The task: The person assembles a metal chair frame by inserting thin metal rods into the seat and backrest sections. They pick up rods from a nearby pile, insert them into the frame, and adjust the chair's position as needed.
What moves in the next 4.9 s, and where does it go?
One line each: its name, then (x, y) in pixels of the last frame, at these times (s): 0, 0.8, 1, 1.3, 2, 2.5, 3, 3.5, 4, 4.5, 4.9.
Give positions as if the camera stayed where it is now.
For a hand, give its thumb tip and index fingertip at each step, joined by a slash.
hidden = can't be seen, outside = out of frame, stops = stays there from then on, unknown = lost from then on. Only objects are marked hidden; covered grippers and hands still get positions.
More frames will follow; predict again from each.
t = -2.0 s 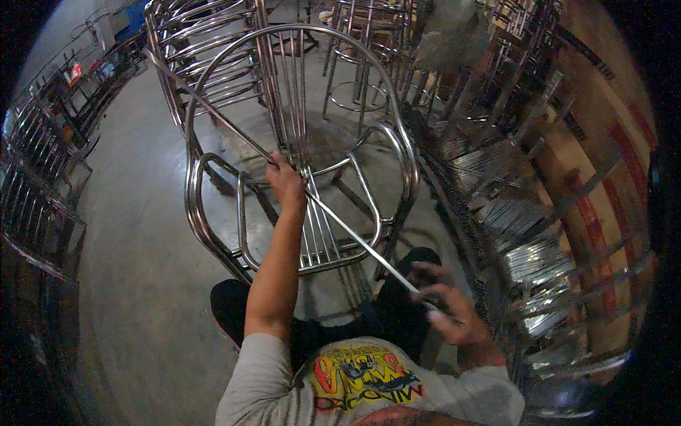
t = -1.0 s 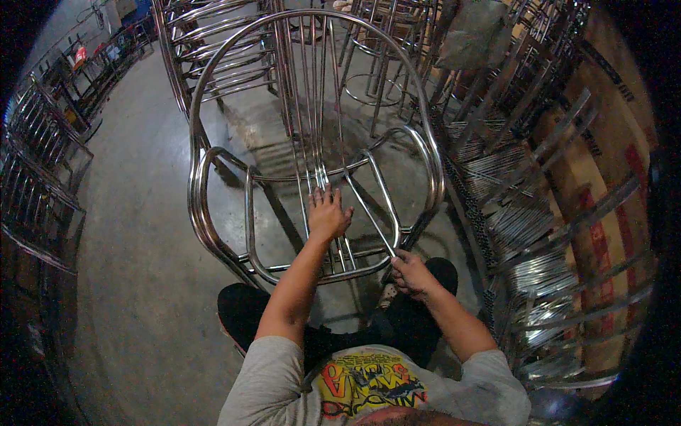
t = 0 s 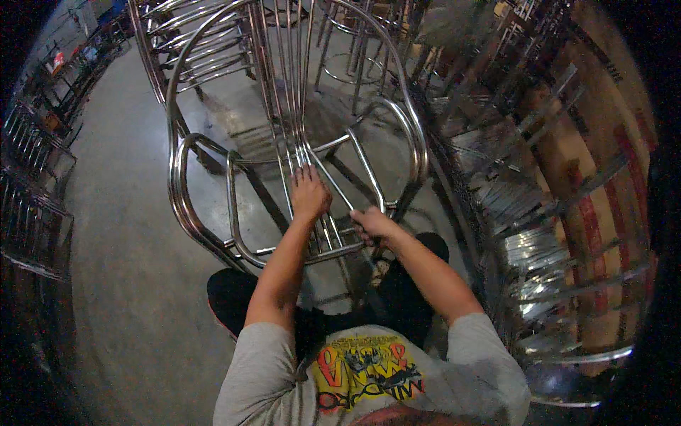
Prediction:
thin bent metal rod: hidden hidden hidden hidden hidden (497, 200) (537, 126) (251, 159) (261, 151) (265, 148) (278, 152)
left hand: (322, 183)/(309, 164) (319, 183)/(312, 168) (318, 182)/(312, 167) (318, 182)/(311, 168) (308, 185)/(302, 170) (306, 185)/(301, 169) (371, 166)/(363, 148) (262, 149)/(258, 156) (269, 147)/(265, 151) (267, 146)/(263, 153) (291, 208)/(284, 220)
right hand: (352, 213)/(357, 224) (335, 209)/(344, 213) (336, 210)/(347, 213) (332, 210)/(344, 211) (468, 198)/(475, 195) (546, 189)/(536, 190) (538, 345)/(547, 334) (349, 306)/(344, 294) (330, 261)/(325, 252) (302, 256)/(303, 239) (288, 254)/(289, 238)

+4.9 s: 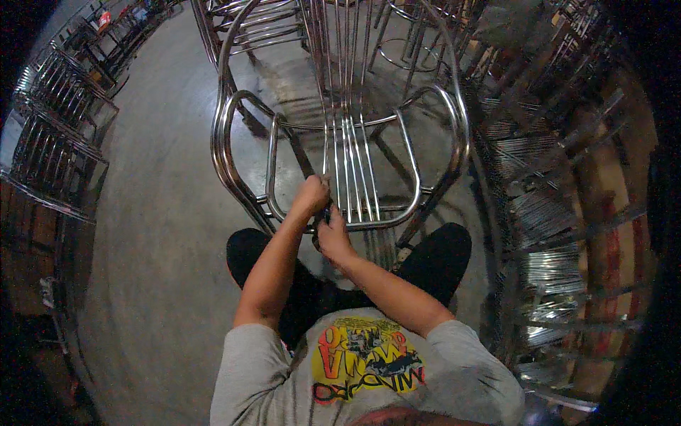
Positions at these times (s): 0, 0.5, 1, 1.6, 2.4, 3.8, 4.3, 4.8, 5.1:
thin bent metal rod: hidden hidden hidden hidden hidden (627, 228) (409, 111) (370, 108) (379, 121)
left hand: (330, 177)/(321, 188) (319, 176)/(321, 184) (318, 166)/(320, 173) (321, 163)/(318, 167) (303, 166)/(302, 170) (409, 166)/(390, 114) (386, 134)/(367, 108) (376, 113)/(381, 126) (357, 163)/(349, 147)
right hand: (319, 221)/(323, 205) (333, 210)/(335, 189) (336, 213)/(334, 191) (336, 213)/(338, 190) (470, 236)/(476, 227) (570, 284)/(586, 281) (583, 233)/(592, 217) (395, 223)/(390, 214) (408, 213)/(407, 208)

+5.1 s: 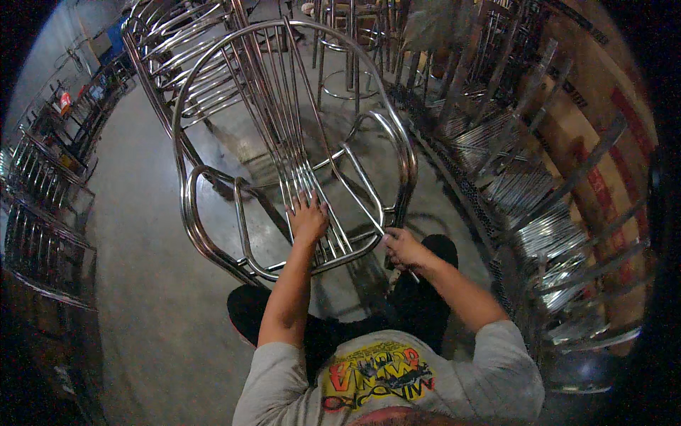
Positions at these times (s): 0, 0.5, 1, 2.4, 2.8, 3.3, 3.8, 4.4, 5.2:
thin bent metal rod: (331, 160) (331, 158) (316, 166) (317, 161) stops
right hand: (381, 237)/(380, 232) (379, 218)/(377, 219) (363, 216)/(365, 219) (343, 206)/(352, 208) (338, 204)/(346, 208) (340, 204)/(347, 210) (339, 201)/(344, 208) (379, 213)/(382, 208) (508, 260)/(505, 263)

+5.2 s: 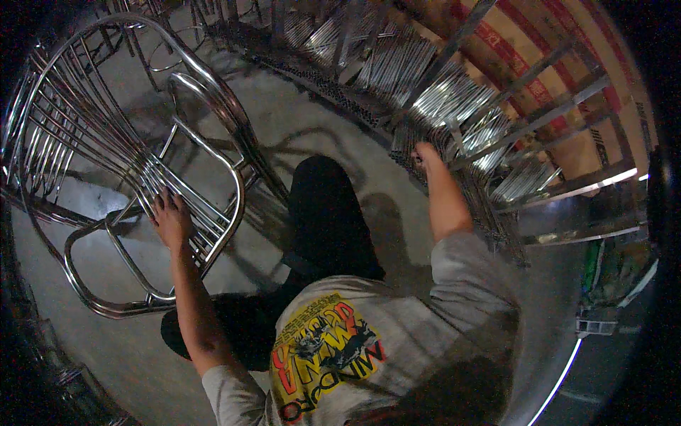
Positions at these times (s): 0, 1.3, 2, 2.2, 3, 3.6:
thin bent metal rod: hidden (129, 175) (147, 211) (147, 210) (128, 203) (132, 192)
left hand: (178, 198)/(165, 189) (135, 175)/(154, 182) (157, 201)/(168, 206) (157, 200)/(167, 205) (165, 225)/(168, 227) (160, 221)/(160, 220)
right hand: (417, 145)/(415, 149) (234, 236)/(228, 219) (200, 252)/(201, 256) (197, 250)/(196, 254) (180, 256)/(186, 250) (215, 271)/(199, 266)

